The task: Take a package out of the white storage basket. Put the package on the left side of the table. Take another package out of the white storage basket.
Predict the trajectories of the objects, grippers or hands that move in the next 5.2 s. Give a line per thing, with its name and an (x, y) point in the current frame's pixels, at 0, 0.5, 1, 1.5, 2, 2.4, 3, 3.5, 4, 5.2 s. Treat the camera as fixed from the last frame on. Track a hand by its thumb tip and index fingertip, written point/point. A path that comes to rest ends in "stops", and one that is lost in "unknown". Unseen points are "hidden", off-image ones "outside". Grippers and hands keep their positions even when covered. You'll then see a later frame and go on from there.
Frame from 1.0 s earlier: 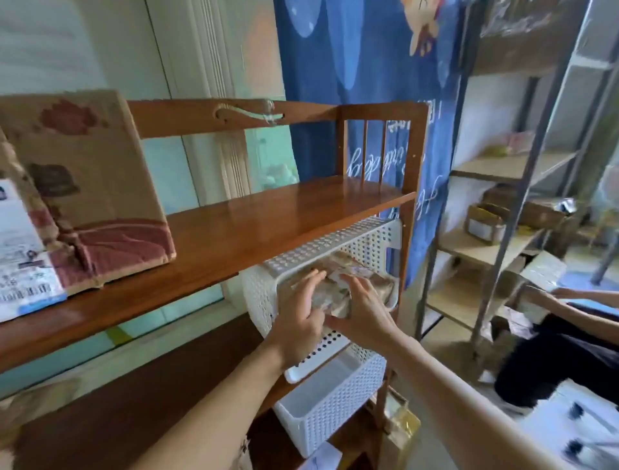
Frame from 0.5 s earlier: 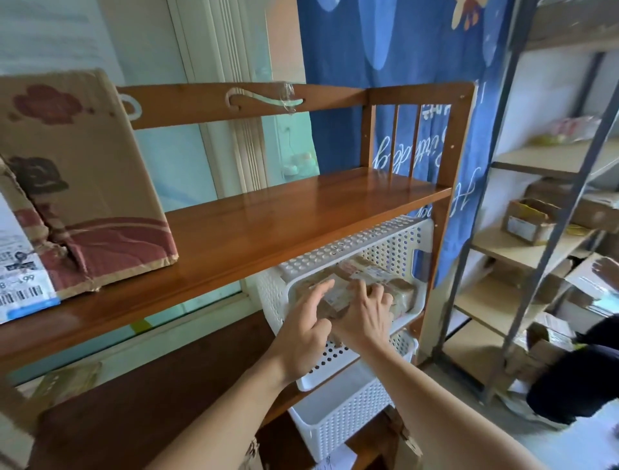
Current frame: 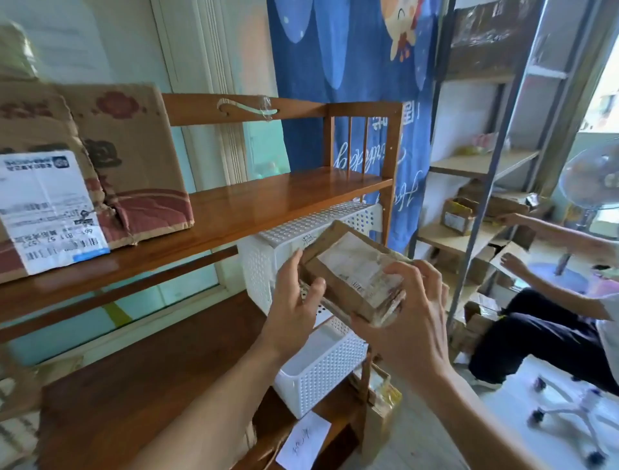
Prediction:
small taped brown package with white label: (354, 272) outside hidden hidden hidden hidden hidden hidden hidden hidden
right hand: (348, 317)/(384, 269) outside unknown

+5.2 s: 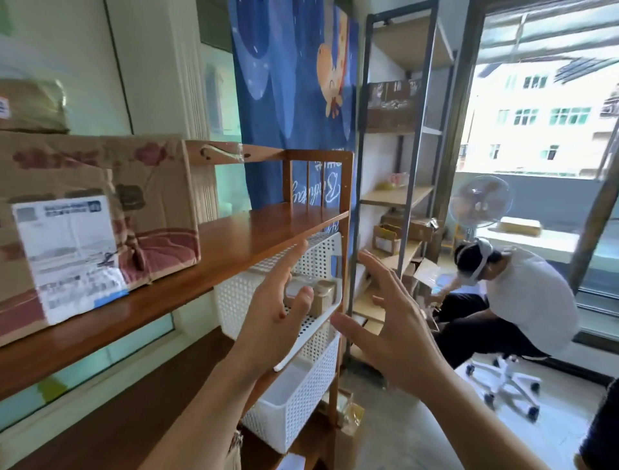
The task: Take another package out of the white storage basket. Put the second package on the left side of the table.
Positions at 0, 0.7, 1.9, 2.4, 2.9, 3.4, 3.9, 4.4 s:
oblong cardboard package with red-printed tape: (313, 294) (310, 281) outside hidden hidden hidden hidden hidden
left hand: (312, 282)/(307, 241) (304, 274)/(292, 269) unknown
right hand: (330, 316)/(356, 249) (311, 287)/(320, 279) (192, 467)/(184, 335) unknown

